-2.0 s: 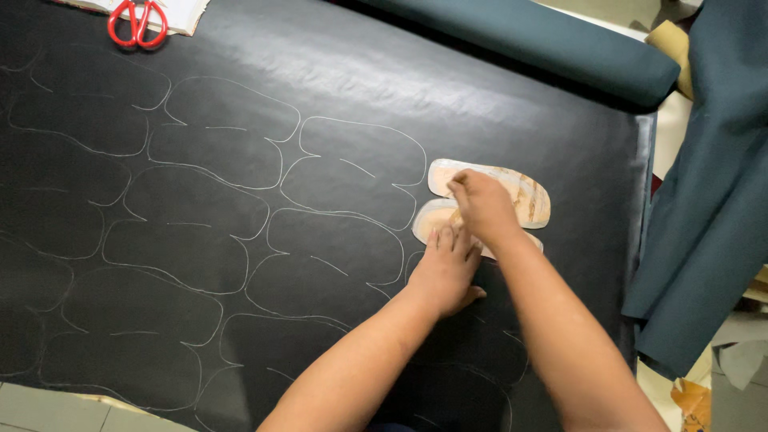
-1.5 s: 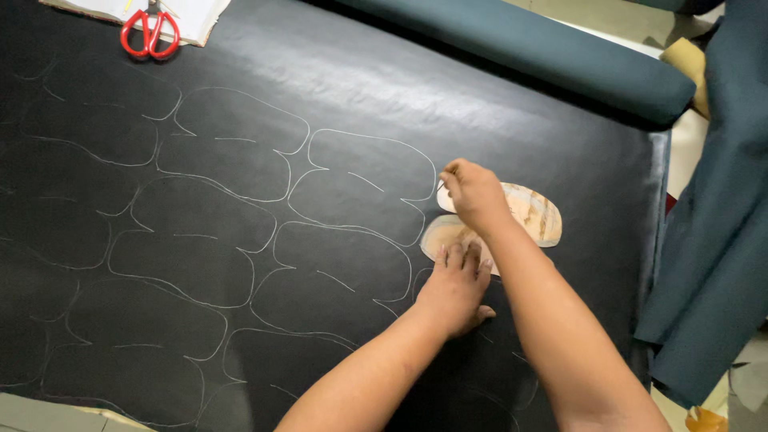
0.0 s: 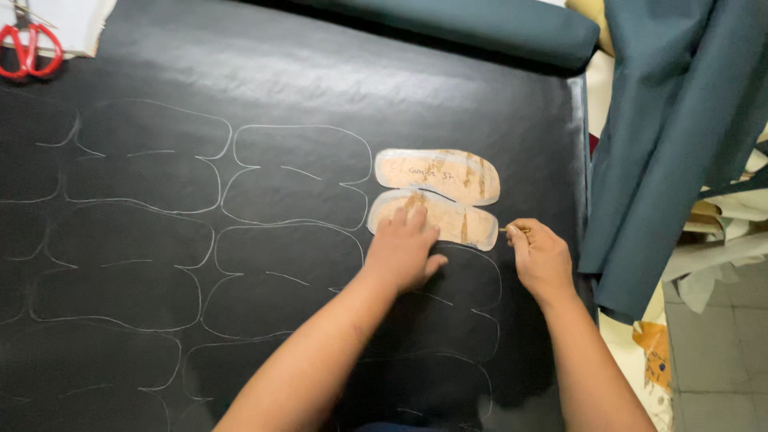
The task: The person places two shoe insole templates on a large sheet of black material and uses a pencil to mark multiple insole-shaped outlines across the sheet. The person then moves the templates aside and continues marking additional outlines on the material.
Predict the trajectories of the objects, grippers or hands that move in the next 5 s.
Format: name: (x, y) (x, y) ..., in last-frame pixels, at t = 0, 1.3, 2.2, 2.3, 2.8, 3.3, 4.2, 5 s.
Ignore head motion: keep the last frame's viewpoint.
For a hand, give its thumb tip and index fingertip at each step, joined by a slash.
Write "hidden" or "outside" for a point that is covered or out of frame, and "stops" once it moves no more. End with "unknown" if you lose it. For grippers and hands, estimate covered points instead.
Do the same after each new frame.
joined pair of tan insole templates: (436, 199) (432, 194) (433, 195) (432, 196) (436, 203) (440, 256) (374, 299) (374, 299)
thin yellow marking pencil: (510, 230) (463, 205) (492, 201) (504, 207) (484, 258) (465, 309) outside outside
left hand: (442, 265)/(433, 233) (416, 217)/(420, 215) (418, 236)/(413, 225) (418, 235)/(413, 224) (417, 238)/(417, 221) (418, 234)/(417, 210) (292, 364)/(283, 326) (290, 363)/(281, 325)
right hand: (513, 228)/(511, 227) (452, 201)/(450, 202) (481, 196)/(480, 200) (496, 204)/(491, 208) (464, 242)/(492, 228) (445, 303)/(449, 301) (505, 427)/(504, 421) outside

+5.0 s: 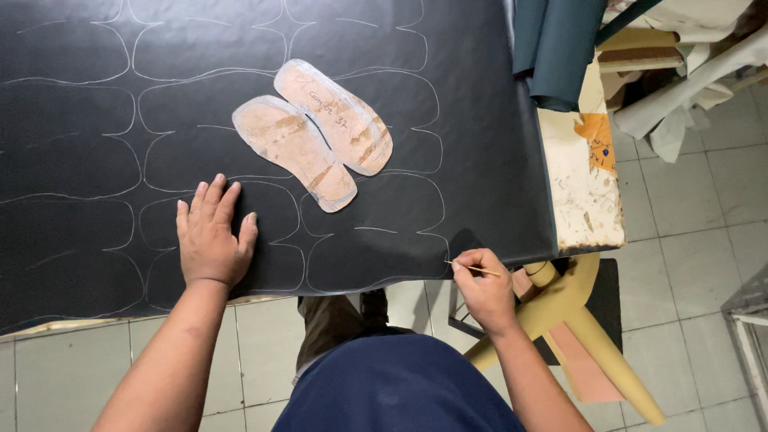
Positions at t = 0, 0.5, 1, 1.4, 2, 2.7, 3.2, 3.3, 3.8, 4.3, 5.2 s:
thin yellow marking pencil: (473, 268) (475, 229) (467, 215) (473, 201) (467, 162) (465, 115) (464, 98) (460, 79) (453, 63) (452, 22) (314, 4)
right hand: (456, 265)/(461, 263) (459, 226)/(464, 224) (451, 209)/(456, 208) (457, 193)/(462, 194) (451, 156)/(456, 159) (449, 110)/(455, 111) (449, 92)/(454, 95) (445, 73)/(451, 74) (437, 59)/(443, 60) (438, 17)/(443, 18) (297, 5)/(303, 4)

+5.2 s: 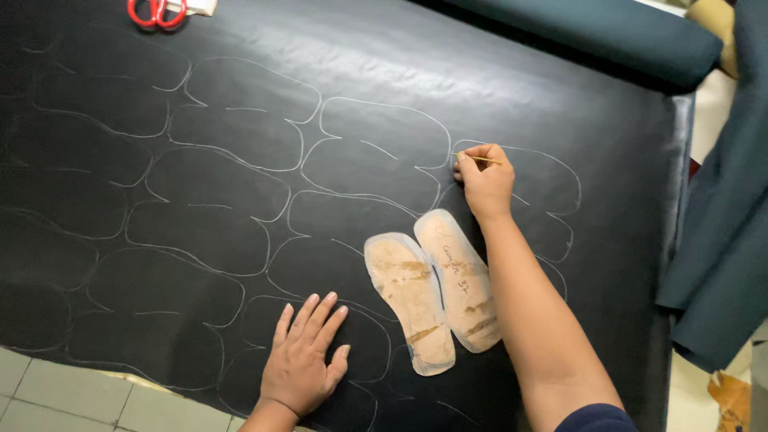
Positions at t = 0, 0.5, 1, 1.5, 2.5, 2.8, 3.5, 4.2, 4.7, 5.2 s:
joined pair of tan insole templates: (434, 289) (434, 289) (434, 289) (433, 290) (558, 289) stops
thin yellow marking pencil: (478, 158) (472, 158) (464, 203) (471, 226) (455, 258) (448, 257) (443, 315) (444, 319) (420, 370) (423, 383)
right hand: (462, 154)/(468, 154) (460, 153)/(464, 155) (447, 198)/(452, 199) (452, 218)/(453, 215) (443, 254)/(436, 244) (439, 254)/(432, 246) (432, 311)/(421, 303) (435, 312)/(423, 306) (412, 370)/(401, 357) (413, 380)/(401, 376)

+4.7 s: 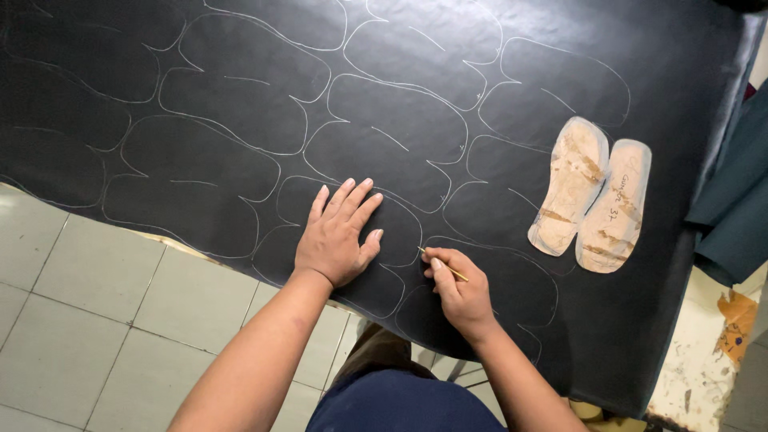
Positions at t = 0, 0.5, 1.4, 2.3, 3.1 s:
thin yellow marking pencil: (444, 265) (446, 276) (429, 316) (439, 266) (403, 15)
left hand: (379, 234)/(377, 194) (379, 233)/(377, 194) (379, 233)/(378, 194) (292, 200)/(302, 168) (157, 104)/(139, 61)
right hand: (437, 264)/(426, 253) (437, 273)/(425, 270) (422, 314)/(411, 313) (427, 261)/(423, 255) (387, 6)/(394, 11)

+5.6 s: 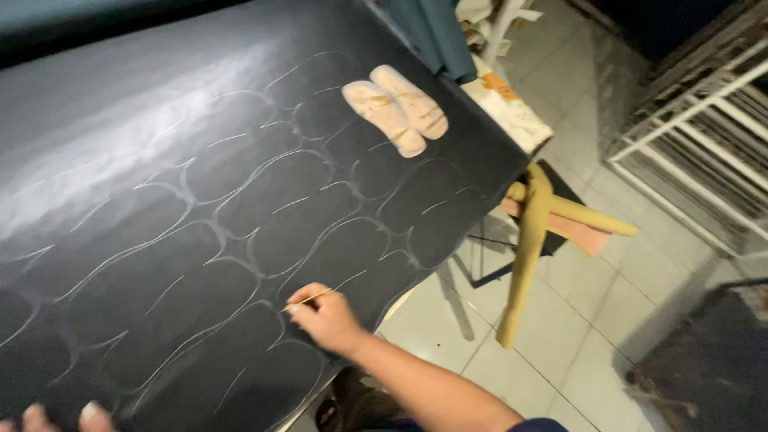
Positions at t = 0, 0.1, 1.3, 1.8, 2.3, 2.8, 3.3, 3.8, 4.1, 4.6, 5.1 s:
thin yellow marking pencil: (307, 300) (311, 299) (242, 222) (277, 257) (279, 256) (305, 299) (314, 304) (336, 336) (337, 337) (311, 316) (169, 286)
right hand: (292, 306)/(292, 303) (295, 307)/(295, 303) (226, 227)/(229, 225) (260, 263)/(264, 261) (262, 264)/(267, 262) (289, 307)/(290, 303) (299, 313)/(300, 308) (324, 344)/(324, 339) (325, 346)/(325, 343) (298, 327)/(297, 323) (153, 298)/(153, 297)

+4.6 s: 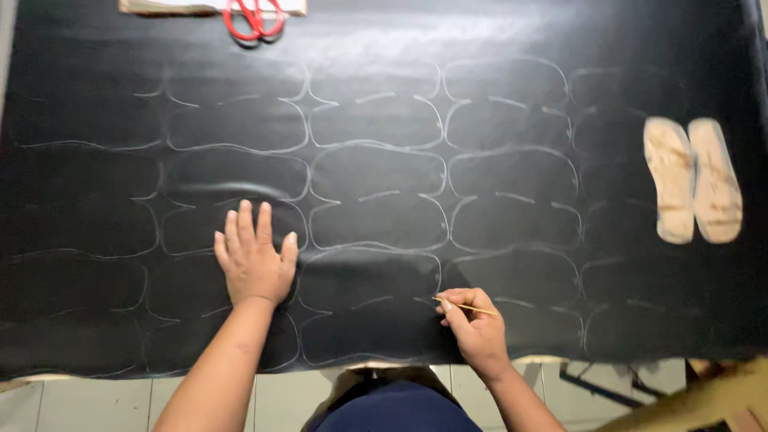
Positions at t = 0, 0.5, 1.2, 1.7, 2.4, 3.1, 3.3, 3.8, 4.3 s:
thin yellow marking pencil: (464, 306) (389, 195) (352, 97) (349, 96) (348, 142) (351, 193) (352, 195) (352, 206) (346, 249)
left hand: (292, 238)/(262, 205) (258, 231)/(241, 196) (168, 182)/(140, 149) (168, 181)/(140, 148) stops
right hand: (448, 304)/(448, 300) (374, 195)/(373, 193) (334, 92)/(341, 93) (333, 92)/(339, 93) (331, 138)/(336, 138) (336, 187)/(341, 187) (334, 190)/(338, 189) (334, 204)/(338, 202) (332, 245)/(332, 240)

